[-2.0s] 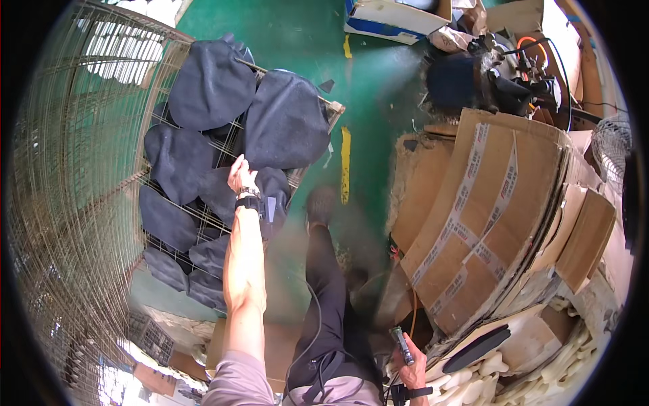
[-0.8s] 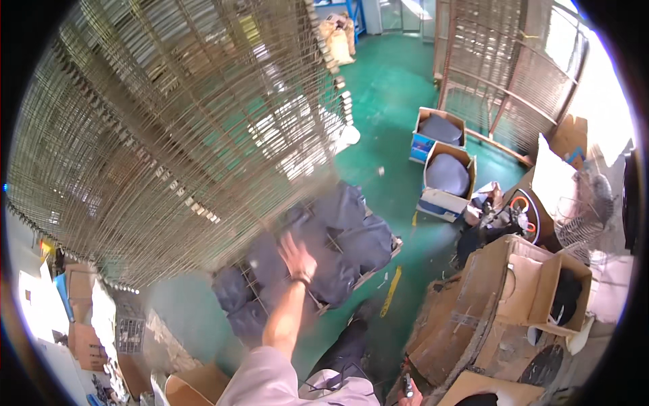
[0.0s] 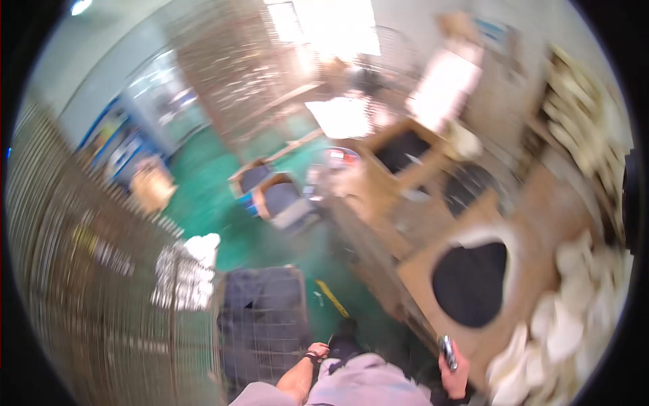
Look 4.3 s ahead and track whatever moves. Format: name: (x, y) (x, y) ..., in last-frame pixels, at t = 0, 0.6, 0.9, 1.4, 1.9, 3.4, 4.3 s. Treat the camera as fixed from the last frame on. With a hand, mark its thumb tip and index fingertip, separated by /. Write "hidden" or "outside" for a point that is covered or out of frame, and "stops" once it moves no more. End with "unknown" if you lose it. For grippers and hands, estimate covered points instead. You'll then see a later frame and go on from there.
metal glue spray gun: (448, 352) (471, 404) (465, 392) outside (482, 405) (477, 403) outside
left hand: (330, 350)/(330, 347) (348, 319)/(350, 316) (342, 325)/(346, 322) (336, 333)/(338, 331) (350, 322)/(352, 322) (342, 327)/(343, 327) (430, 278)/(430, 269)
right hand: (441, 359)/(449, 343) outside/(483, 396) (450, 403)/(476, 382) outside/(475, 398) outside/(492, 398) outside/(490, 393) outside/(475, 399)

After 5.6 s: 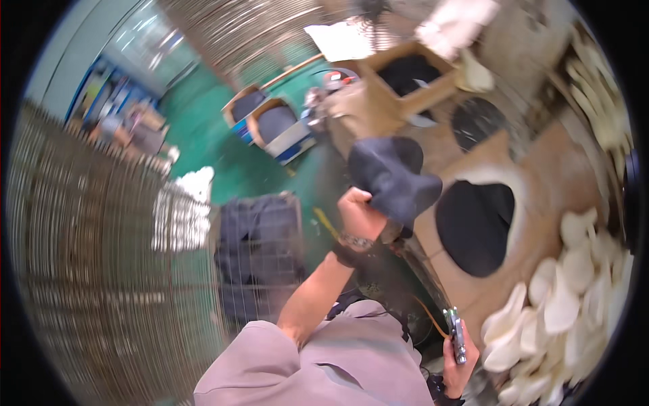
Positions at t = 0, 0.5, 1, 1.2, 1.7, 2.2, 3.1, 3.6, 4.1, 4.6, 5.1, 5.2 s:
metal glue spray gun: (455, 336) (378, 302) (313, 264) (309, 264) (306, 261) (397, 294) (481, 352) (465, 370) (488, 367) (481, 357) (486, 364) (473, 367)
black fabric saddle cover: (393, 180) (284, 260) (259, 225) (242, 217) (243, 234) stops
left hand: (362, 193)/(372, 181) (253, 266)/(257, 258) (217, 227)/(219, 228) (210, 227)/(210, 227) (248, 249)/(249, 253) (311, 270)/(314, 271) (335, 262)/(337, 257) (320, 273)/(330, 270) (341, 259)/(345, 254) (323, 270)/(328, 263) (337, 259)/(337, 258) (339, 258)/(341, 256)
right hand: (448, 342)/(461, 324) (376, 311)/(377, 290) (312, 271)/(313, 258) (309, 267)/(309, 258) (306, 262)/(308, 254) (391, 305)/(402, 283) (467, 360)/(495, 341) (454, 378)/(478, 361) (478, 370)/(499, 360) (470, 365)/(495, 346) (473, 371)/(498, 355) (461, 375)/(486, 356)

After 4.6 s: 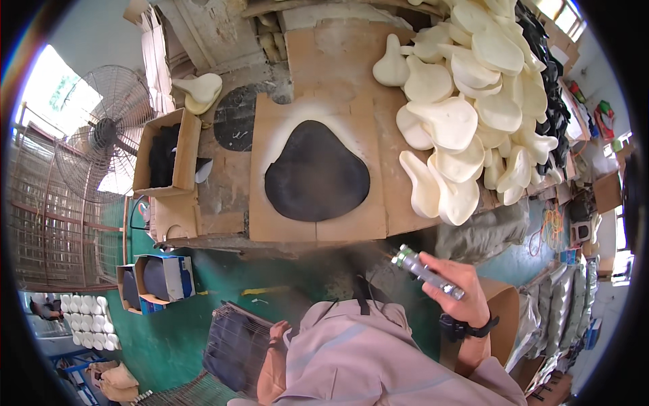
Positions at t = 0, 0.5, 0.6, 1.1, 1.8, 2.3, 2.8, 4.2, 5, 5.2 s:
metal glue spray gun: (427, 273) (440, 270) (432, 285) (456, 287) (465, 290) (445, 272) (415, 269) (258, 352) (399, 296) (444, 281)
black fabric saddle cover: (316, 175) (316, 175) (316, 175) (316, 175) (318, 176) (316, 146) (227, 149) (257, 391) (257, 391) hidden
left hand: (289, 326)/(285, 318) (286, 309)/(286, 308) (286, 306)/(287, 304) (277, 270)/(275, 264) (281, 209)/(274, 202) (287, 131)/(286, 133) (187, 195)/(182, 168) outside/(285, 395) (295, 326)/(293, 323) (302, 334)/(297, 327)
right hand: (428, 286)/(426, 253) (438, 285)/(440, 253) (432, 298)/(430, 267) (452, 299)/(457, 273) (461, 299)/(466, 273) (443, 286)/(447, 254) (421, 281)/(412, 255) (262, 356)/(254, 348) (401, 306)/(396, 280) (443, 292)/(446, 262)

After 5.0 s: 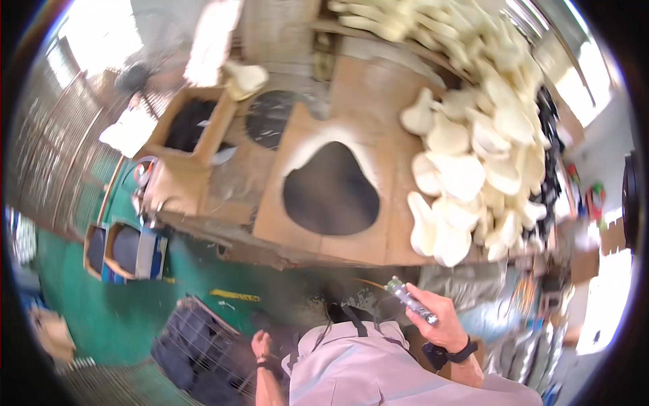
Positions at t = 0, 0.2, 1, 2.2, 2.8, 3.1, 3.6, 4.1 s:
metal glue spray gun: (411, 301) (448, 295) (442, 307) (429, 290) (441, 288) (432, 290) (450, 307) (436, 304)
left hand: (266, 333)/(264, 330) (270, 343)/(266, 336) (258, 321)/(260, 321) (260, 320)/(262, 319) (262, 309)/(264, 309) (262, 315)/(262, 313) (254, 299)/(255, 298) (288, 220)/(284, 214)
right hand: (410, 312)/(411, 286) (444, 306)/(452, 279) (440, 321)/(445, 291) (427, 302)/(430, 274) (437, 302)/(445, 270) (430, 304)/(436, 273) (447, 315)/(454, 288) (431, 316)/(441, 288)

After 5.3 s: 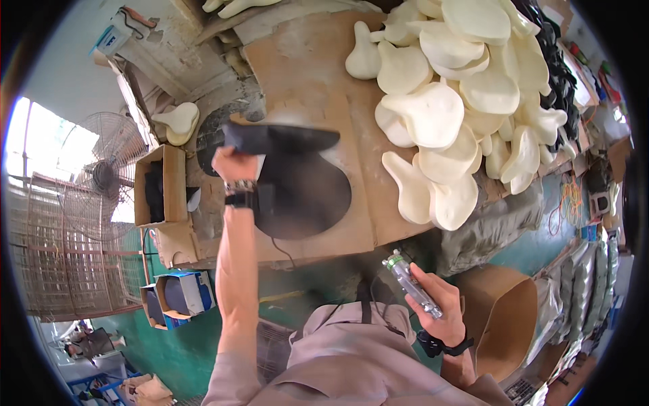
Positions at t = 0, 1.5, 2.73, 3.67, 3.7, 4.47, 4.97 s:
metal glue spray gun: (411, 284) (283, 388) (366, 336) (389, 312) (391, 313) (363, 299) (384, 300)
black fabric saddle cover: (276, 138) outside (277, 394) hidden hidden hidden hidden
left hand: (232, 149)/(232, 138) outside (301, 342)/(300, 338) (292, 323)/(294, 320) (292, 324)/(293, 320) (288, 320)/(287, 316) (289, 320)/(288, 315)
right hand: (412, 298)/(415, 266) (287, 392)/(279, 385) (369, 347)/(363, 324) (392, 326)/(381, 294) (395, 326)/(387, 295) (366, 311)/(358, 279) (384, 315)/(381, 281)

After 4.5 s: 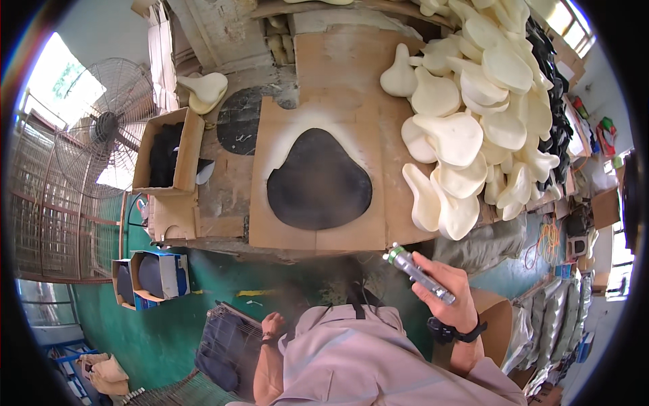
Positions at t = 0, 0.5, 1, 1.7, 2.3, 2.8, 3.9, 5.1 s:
metal glue spray gun: (419, 274) (435, 275) (430, 298) (455, 297) (444, 309) (450, 296) (420, 274) (289, 394)
black fabric saddle cover: (318, 183) (318, 183) (318, 183) (318, 183) (321, 184) (320, 185) (226, 275) outside
left hand: (280, 315)/(278, 311) (280, 315)/(278, 310) (281, 307)/(282, 307) (275, 297)/(277, 297) (285, 217)/(278, 212) (269, 212)/(267, 211) (216, 298)/(208, 278) outside
right hand: (418, 286)/(419, 255) (433, 290)/(436, 257) (431, 313)/(431, 282) (453, 304)/(460, 273) (444, 328)/(445, 293) (449, 324)/(461, 281) (422, 284)/(412, 264) (295, 398)/(285, 390)

